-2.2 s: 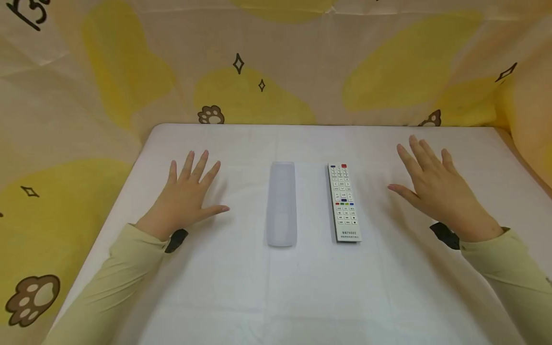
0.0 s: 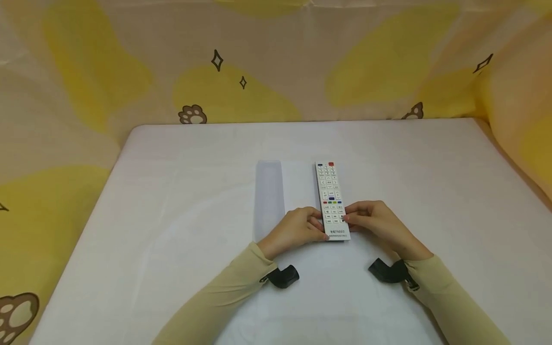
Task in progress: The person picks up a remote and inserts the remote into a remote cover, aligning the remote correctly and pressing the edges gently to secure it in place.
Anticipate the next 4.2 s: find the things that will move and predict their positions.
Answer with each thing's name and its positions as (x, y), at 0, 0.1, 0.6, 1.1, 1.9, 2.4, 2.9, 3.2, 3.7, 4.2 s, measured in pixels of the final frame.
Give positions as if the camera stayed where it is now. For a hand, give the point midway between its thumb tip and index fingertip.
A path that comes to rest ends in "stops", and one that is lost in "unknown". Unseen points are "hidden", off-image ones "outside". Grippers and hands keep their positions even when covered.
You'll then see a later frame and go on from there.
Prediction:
white and purple remote control: (332, 200) (332, 201) (332, 198) (332, 197) (332, 195) (332, 196) (334, 190) (342, 187) (337, 189) (333, 197)
left hand: (322, 229) (323, 229) (323, 229) (324, 227) (322, 223) (322, 223) (333, 223) (334, 218) (331, 226) (326, 224)
right hand: (340, 217) (340, 217) (341, 217) (340, 215) (339, 212) (338, 212) (333, 206) (331, 205) (331, 208) (335, 213)

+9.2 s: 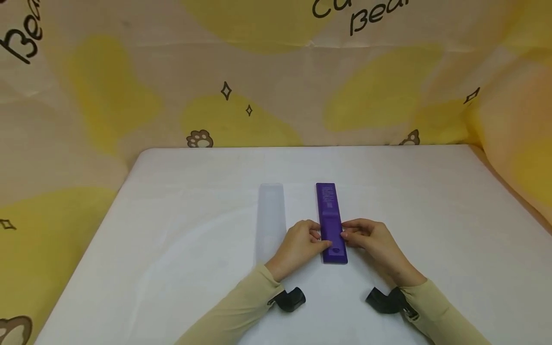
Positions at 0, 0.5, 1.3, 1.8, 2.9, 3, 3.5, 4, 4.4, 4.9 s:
translucent silicone remote cover: (271, 224) (271, 224) (271, 224) (271, 224) (275, 229) (275, 230) stops
left hand: (322, 237) (302, 223) (258, 226) (252, 229) (262, 237) (263, 237) (267, 241) (264, 239) (273, 226) (274, 227)
right hand: (340, 231) (340, 229) (311, 227) (287, 235) (285, 238) (286, 238) (286, 234) (286, 234) (281, 236) (278, 241)

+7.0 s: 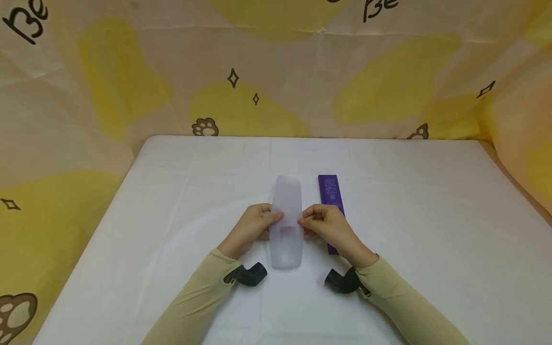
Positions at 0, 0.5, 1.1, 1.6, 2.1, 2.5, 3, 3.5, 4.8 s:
translucent silicone remote cover: (286, 220) (281, 220) (278, 220) (279, 209) stops
left hand: (280, 216) (275, 218) (265, 222) (265, 216) (303, 221) (319, 223) (324, 222) stops
right hand: (297, 222) (301, 219) (319, 211) (343, 215) (345, 215) (346, 217) (344, 218) (342, 218) (338, 216)

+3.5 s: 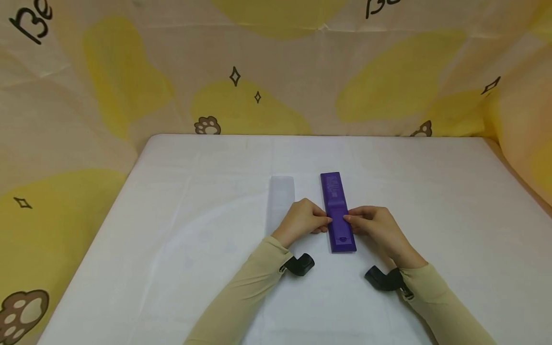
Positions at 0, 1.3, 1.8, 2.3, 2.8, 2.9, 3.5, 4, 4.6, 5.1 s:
translucent silicone remote cover: (280, 209) (280, 209) (280, 209) (280, 209) (280, 209) (280, 209) (280, 209) (288, 222) (291, 212) (287, 202)
left hand: (328, 222) (330, 219) (330, 221) (325, 214) (285, 201) (275, 202) (264, 210) (278, 215) (282, 202) (280, 189)

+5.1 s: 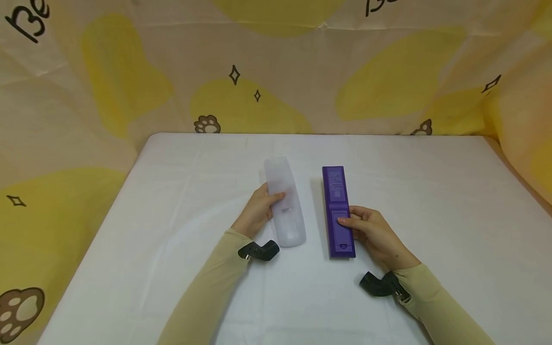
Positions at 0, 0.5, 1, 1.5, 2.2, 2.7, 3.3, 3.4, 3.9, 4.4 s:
white and purple remote control: (338, 211) (335, 212) (332, 215) (331, 222) (327, 229) (327, 230) (326, 235) (326, 235) (327, 232) (328, 230)
translucent silicone remote cover: (285, 201) (281, 181) (272, 179) (273, 181) (275, 180) (276, 180) (283, 179) stops
left hand: (280, 188) (276, 171) (269, 170) (268, 170) (273, 169) (276, 170) (283, 169) stops
right hand: (334, 217) (333, 218) (333, 218) (330, 221) (327, 231) (326, 233) (323, 236) (323, 236) (323, 232) (324, 229)

